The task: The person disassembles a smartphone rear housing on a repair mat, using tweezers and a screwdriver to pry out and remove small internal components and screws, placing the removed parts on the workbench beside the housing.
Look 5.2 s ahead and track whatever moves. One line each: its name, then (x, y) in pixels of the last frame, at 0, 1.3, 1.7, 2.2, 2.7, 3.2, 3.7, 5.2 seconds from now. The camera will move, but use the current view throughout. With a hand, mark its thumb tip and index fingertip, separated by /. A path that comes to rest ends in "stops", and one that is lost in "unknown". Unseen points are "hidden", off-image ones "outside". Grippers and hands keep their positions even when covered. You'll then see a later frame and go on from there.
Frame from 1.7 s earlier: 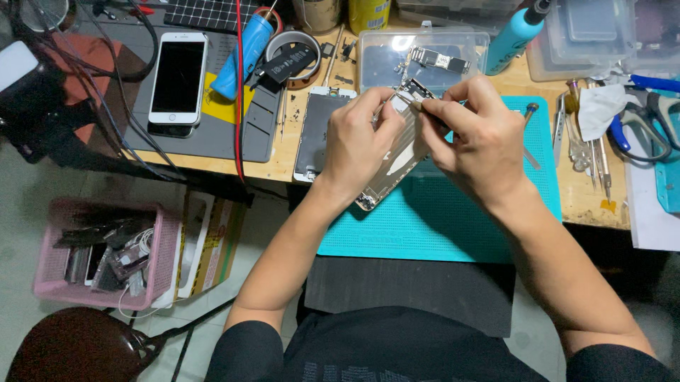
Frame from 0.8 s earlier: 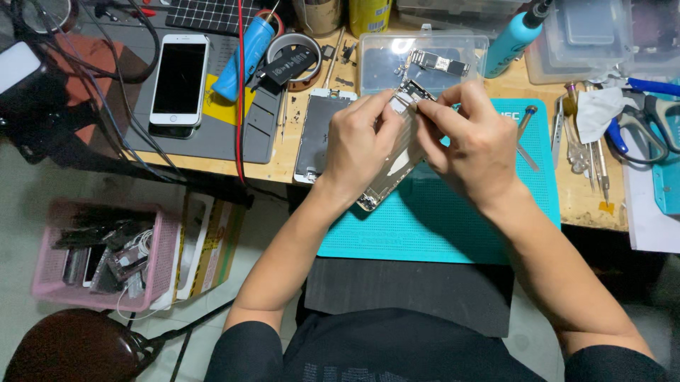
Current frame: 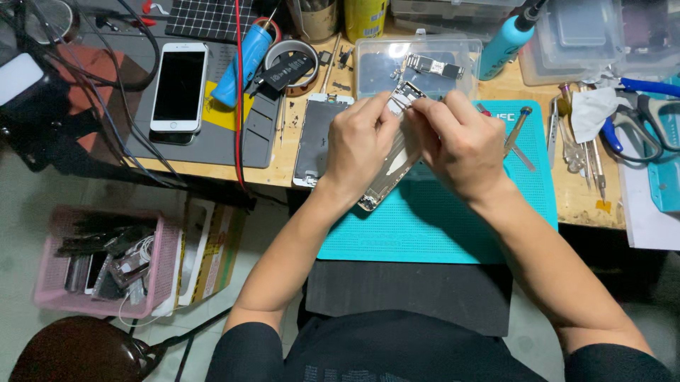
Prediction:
gold smartphone rear housing: (396, 151) (416, 140) (397, 131) (365, 121) (367, 133) (363, 119) (353, 113) (420, 142)
small brass precision screwdriver: (430, 114) (456, 112) (440, 103) (475, 145) (476, 154) (476, 153) (475, 152) (470, 137)
left hand: (389, 109)/(390, 90) (409, 95)/(413, 75) (384, 86)/(389, 69) (344, 79)/(348, 57) (345, 103)/(354, 76) (343, 111)/(356, 91) (332, 107)/(353, 101) (412, 144)/(413, 130)
right hand: (409, 114)/(415, 104) (434, 102)/(444, 94) (419, 100)/(426, 91) (467, 153)/(464, 137) (467, 163)/(464, 148) (464, 163)/(461, 147) (465, 164)/(461, 148) (457, 142)/(455, 128)

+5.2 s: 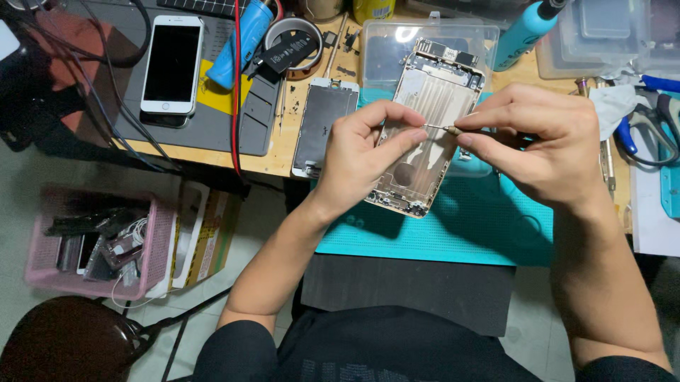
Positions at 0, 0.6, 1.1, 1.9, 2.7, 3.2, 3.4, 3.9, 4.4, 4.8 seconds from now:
gold smartphone rear housing: (427, 135) (423, 137) (423, 135) (424, 135) (419, 135) (413, 138) (413, 137) (413, 137) (410, 137) (415, 131)
small brass precision screwdriver: (480, 132) (482, 135) (483, 135) (482, 137) (470, 121) (448, 118) (445, 117) stops
left hand: (418, 136)/(420, 122) (417, 135)/(418, 127) (418, 134)/(415, 126) (418, 134)/(415, 125) (401, 125)/(395, 73) (396, 122)/(404, 85) (398, 122)/(405, 85) (399, 121)/(406, 84) (396, 117)/(397, 81) (398, 116)/(400, 79)
right hand: (466, 137)/(466, 122) (464, 141)/(463, 123) (462, 141)/(461, 123) (461, 143)/(460, 125) (453, 122)/(456, 105) (437, 123)/(433, 104) (436, 121)/(434, 103) (433, 120)/(432, 103) (418, 119)/(423, 103) (419, 120)/(426, 99)

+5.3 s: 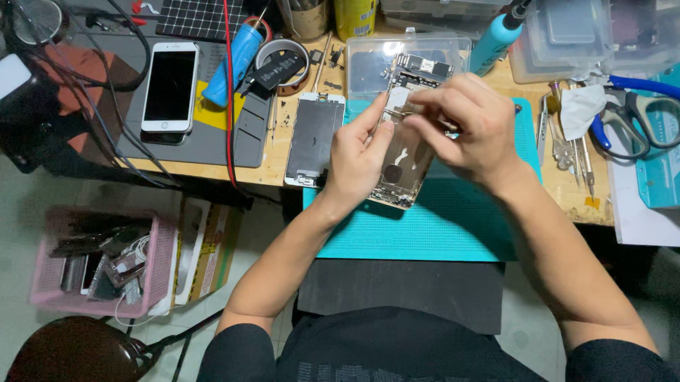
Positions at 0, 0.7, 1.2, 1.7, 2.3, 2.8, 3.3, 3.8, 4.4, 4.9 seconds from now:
gold smartphone rear housing: (405, 139) (407, 138) (404, 135) (404, 135) (338, 106) (322, 113) (326, 107) (338, 96) (428, 120) (442, 122)
small brass precision screwdriver: (433, 121) (434, 122) (435, 119) (427, 119) (481, 100) (419, 113) (411, 120) (408, 118) (479, 99) (460, 126)
left hand: (391, 121)/(389, 88) (393, 120)/(390, 87) (390, 117)/(388, 82) (388, 119)/(390, 90) (315, 100)/(321, 69) (304, 120)/(296, 79) (306, 123)/(302, 81) (325, 109)/(329, 84) (419, 121)/(423, 107) (426, 118)/(430, 119)
right hand: (406, 125)/(418, 102) (413, 129)/(422, 105) (409, 121)/(415, 103) (411, 124)/(412, 100) (460, 113)/(470, 101) (420, 120)/(413, 108) (409, 122)/(410, 117) (401, 128)/(409, 117) (453, 112)/(462, 107) (443, 133)/(450, 118)

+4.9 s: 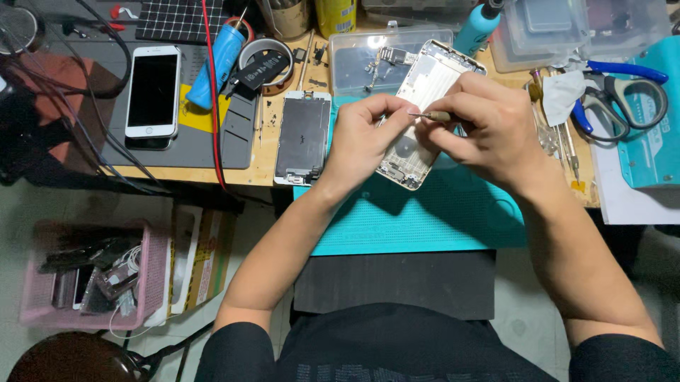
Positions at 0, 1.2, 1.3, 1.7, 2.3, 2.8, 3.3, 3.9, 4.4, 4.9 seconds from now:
gold smartphone rear housing: (428, 115) (426, 117) (426, 116) (421, 113) (407, 135) (406, 130) (362, 86) (420, 137) (424, 148) (426, 155)
small brass precision screwdriver: (446, 117) (462, 115) (463, 114) (457, 118) (459, 100) (482, 89) (445, 117) (489, 103) stops
left hand: (412, 111)/(416, 112) (413, 123)/(420, 117) (413, 125)/(419, 118) (402, 126)/(410, 99) (378, 133)/(404, 103) (365, 119)/(400, 99) (359, 107)/(355, 73) (380, 108)/(411, 105) (404, 133)/(420, 122) (394, 139)/(423, 121)
right hand: (430, 125)/(435, 110) (438, 125)/(434, 108) (440, 125)/(434, 107) (442, 127)/(435, 111) (447, 108)/(443, 95) (462, 102)/(468, 91) (420, 126)/(419, 117) (468, 119)/(468, 120) (457, 121)/(462, 125) (456, 120)/(452, 111)

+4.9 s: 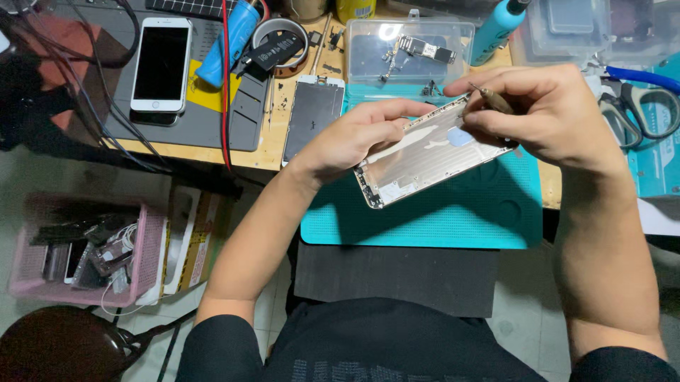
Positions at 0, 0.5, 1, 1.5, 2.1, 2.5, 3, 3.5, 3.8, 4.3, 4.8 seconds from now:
gold smartphone rear housing: (436, 151) (419, 151) (419, 144) (422, 142) (423, 141) (415, 141) (395, 111) (364, 103) (355, 104) (355, 102) (358, 95)
small brass precision screwdriver: (500, 103) (483, 99) (436, 120) (420, 121) (418, 121) (422, 117) (469, 71) (486, 93) (473, 118) (468, 133) (464, 133)
left hand: (405, 132)/(434, 116) (391, 126)/(426, 102) (388, 134)/(426, 98) (389, 139)/(425, 93) (395, 139)/(423, 95) (394, 136)/(412, 91) (381, 108)/(400, 82) (345, 109)/(355, 64) (331, 111)/(341, 67) (323, 115)/(339, 75) (330, 126)/(332, 57)
right hand: (470, 117)/(466, 108) (464, 111)/(465, 92) (428, 132)/(425, 111) (412, 133)/(405, 116) (405, 132)/(400, 117) (414, 124)/(404, 104) (428, 73)/(424, 44) (466, 95)/(463, 78) (458, 124)/(456, 110) (457, 141)/(454, 129) (446, 140)/(442, 128)

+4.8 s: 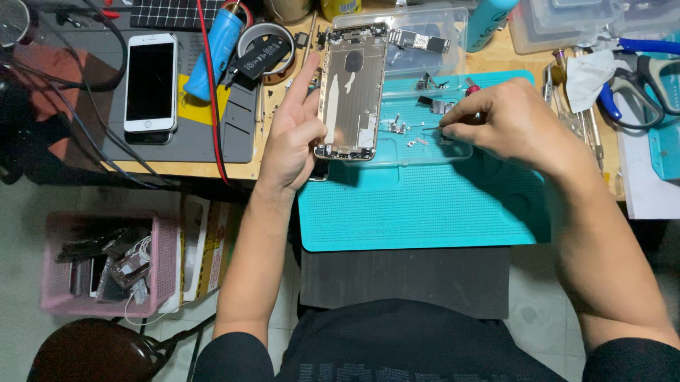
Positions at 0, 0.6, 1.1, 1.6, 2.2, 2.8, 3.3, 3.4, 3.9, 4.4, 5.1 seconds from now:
gold smartphone rear housing: (352, 93) (358, 99) (395, 106) (402, 108) (403, 111) (402, 112) (400, 114) (399, 115) (401, 116) (400, 117) (397, 120)
small brass precision screwdriver: (467, 123) (457, 123) (470, 117) (459, 125) (461, 128) (460, 128) (466, 124) (469, 119) (448, 113) (419, 122) (418, 128)
left hand: (326, 128)/(322, 56) (332, 137)/(350, 112) (393, 133)/(394, 117) (400, 136)/(401, 127) (400, 138)/(400, 130) (401, 140)/(401, 131) (394, 139)/(393, 130) (395, 143)/(394, 132) (380, 138)/(375, 78) (363, 135)/(374, 82) (365, 117)/(378, 83)
right hand: (449, 132)/(444, 119) (441, 132)/(436, 119) (454, 127)/(448, 114) (439, 137)/(432, 121) (438, 139)/(432, 125) (436, 139)/(432, 124) (443, 133)/(437, 118) (446, 130)/(440, 112) (431, 118)/(431, 102) (409, 132)/(403, 113) (407, 135)/(402, 119)

